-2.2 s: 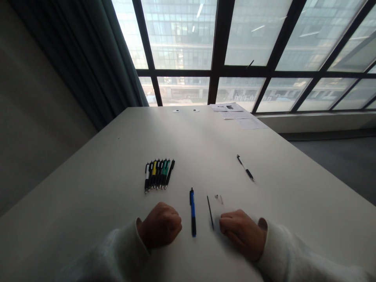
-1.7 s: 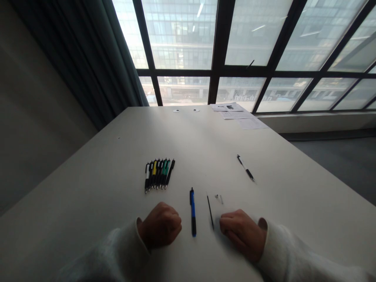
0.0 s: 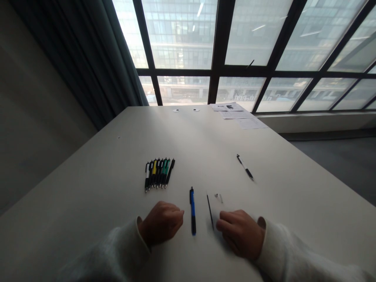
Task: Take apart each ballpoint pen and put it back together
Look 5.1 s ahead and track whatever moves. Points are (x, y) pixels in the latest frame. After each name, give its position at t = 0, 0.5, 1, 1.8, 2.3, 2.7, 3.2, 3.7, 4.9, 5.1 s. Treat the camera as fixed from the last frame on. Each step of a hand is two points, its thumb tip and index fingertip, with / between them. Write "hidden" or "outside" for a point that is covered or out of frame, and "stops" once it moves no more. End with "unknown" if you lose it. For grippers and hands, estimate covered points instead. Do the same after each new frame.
blue pen barrel: (193, 211) (193, 211) (191, 211) (179, 203) (185, 213) (184, 214) (183, 213) (184, 213) (181, 207) (182, 207)
thin ink refill: (210, 211) (210, 211) (206, 209) (206, 237) (214, 202) (210, 200) (198, 206) hidden hidden hidden
left hand: (181, 214)/(172, 228) (192, 219)/(199, 215) (190, 216)/(194, 216) (181, 204)/(186, 200) (184, 217)/(189, 212) (183, 218)/(188, 212) (184, 216)/(188, 210) (185, 216)/(188, 211) (178, 206)/(185, 199) (180, 207)/(186, 200)
right hand: (224, 230)/(224, 237) (214, 227)/(207, 223) (209, 229)/(208, 228) (209, 239)/(207, 240) (221, 197)/(222, 196) (219, 197)/(218, 194) (201, 213)/(198, 205) (202, 210)/(200, 213) (229, 200)/(226, 202) (231, 202)/(230, 204)

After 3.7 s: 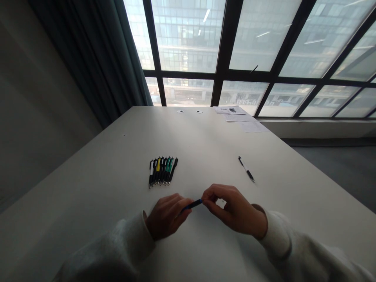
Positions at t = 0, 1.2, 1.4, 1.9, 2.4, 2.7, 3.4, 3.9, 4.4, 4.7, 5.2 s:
blue pen barrel: (188, 207) (185, 201) (186, 201) (201, 216) (201, 218) (200, 218) (200, 219) (200, 218) (199, 218) (200, 220) (199, 222)
small pen spring: hidden hidden hidden (208, 183) (205, 193) (206, 192) (204, 197) hidden hidden hidden hidden
left hand: (189, 210)/(193, 205) (183, 200)/(189, 194) (185, 200)/(190, 195) (200, 213)/(205, 209) (201, 217)/(206, 212) (200, 216)/(205, 212) (200, 217)/(205, 213) (200, 218)/(205, 213) (200, 217)/(205, 212) (200, 217)/(206, 213) (202, 219)/(206, 216)
right hand: (206, 203)/(204, 206) (230, 198)/(227, 200) (232, 199)/(231, 201) (211, 180)/(210, 180) (208, 189)/(206, 188) (208, 190)/(207, 189) (206, 198)/(204, 196) (220, 204)/(213, 191) (220, 197)/(217, 200) (219, 198)/(216, 193) (217, 201)/(212, 193)

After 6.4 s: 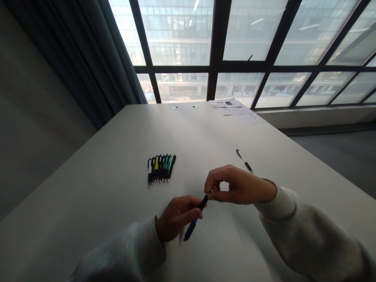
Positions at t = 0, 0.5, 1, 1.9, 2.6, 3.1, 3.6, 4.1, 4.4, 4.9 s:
blue pen barrel: (196, 217) (195, 218) (194, 218) (195, 221) (187, 162) (194, 145) (193, 149) (194, 148) (201, 141) (211, 157)
silver pen tip cone: (210, 192) (212, 192) (211, 195) (212, 196) hidden hidden (206, 177) (207, 177) hidden hidden
left hand: (200, 212)/(205, 210) (200, 210)/(205, 209) (201, 211)/(205, 211) (204, 214)/(206, 211) (161, 130)/(191, 155) (189, 109)/(188, 139) (184, 108)/(186, 141) (179, 107)/(186, 144) (192, 110)/(200, 136) (191, 134)/(204, 140)
right hand: (211, 200)/(209, 195) (211, 203)/(208, 192) (209, 200)/(213, 198) (204, 196)/(219, 201) (205, 177)/(205, 199) (215, 168)/(202, 180) (213, 168)/(205, 181) (211, 170)/(207, 182) (208, 170)/(212, 171) (222, 172)/(222, 174)

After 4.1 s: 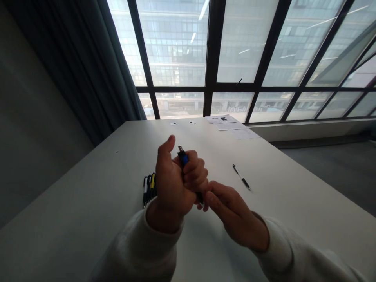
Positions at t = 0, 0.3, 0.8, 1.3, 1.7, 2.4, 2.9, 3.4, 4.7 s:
blue pen barrel: (191, 175) (201, 165) (215, 177) (245, 176) stops
left hand: (177, 137)/(183, 172) (189, 138)/(197, 162) (188, 154)/(201, 160) (219, 182)/(219, 195) (219, 185)/(218, 198) stops
right hand: (207, 195)/(204, 207) (204, 194)/(209, 194) (220, 192)/(220, 195) (245, 184)/(245, 189) (246, 184)/(244, 189) (247, 184)/(246, 189) (245, 184)/(247, 183) (244, 183)/(248, 181) (247, 183)/(249, 188)

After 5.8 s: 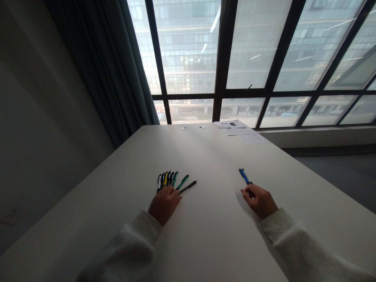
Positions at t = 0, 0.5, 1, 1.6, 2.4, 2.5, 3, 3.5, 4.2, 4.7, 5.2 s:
black ballpoint pen: (186, 189) (178, 184) (203, 176) (210, 152) (209, 156) (209, 157) (210, 156) (210, 156) (209, 157) stops
green ballpoint pen: (180, 185) (171, 181) (176, 177) stops
left hand: (179, 196)/(179, 194) (179, 188)/(177, 191) (198, 181)/(199, 181) (184, 159)/(179, 156) (177, 160)/(178, 158) (176, 160)/(178, 158) (179, 160)/(180, 159) (177, 160)/(180, 160) (177, 162)/(178, 162) (177, 162)/(179, 166) (176, 163)/(179, 169)
right hand: (242, 190)/(247, 196) (235, 193)/(241, 200) (222, 172)/(220, 168) (240, 160)/(240, 153) (243, 163)/(241, 157) (242, 162)/(242, 157) (243, 161)/(242, 156) (243, 162)/(242, 158) (243, 161)/(241, 166) (243, 159)/(241, 169) (244, 160)/(242, 172)

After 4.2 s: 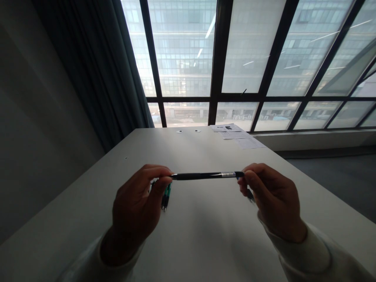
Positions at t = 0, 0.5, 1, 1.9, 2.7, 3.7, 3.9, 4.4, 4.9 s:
black ballpoint pen: (207, 175) (208, 177) (208, 178) (208, 180) (207, 184) (210, 177) (210, 177) (205, 174) (194, 174)
left hand: (169, 178)/(170, 177) (169, 178)/(171, 182) (167, 179)/(171, 187) (166, 180)/(170, 197) (167, 178)/(162, 206) (172, 180)/(177, 181) (173, 180)/(178, 177) (172, 179)/(176, 173) (170, 172)/(173, 166)
right hand: (246, 175)/(244, 180) (246, 173)/(243, 184) (247, 174)/(244, 188) (246, 174)/(245, 193) (247, 174)/(250, 202) (249, 173)/(250, 192) (250, 173)/(248, 189) (248, 173)/(244, 181) (232, 184)/(231, 190)

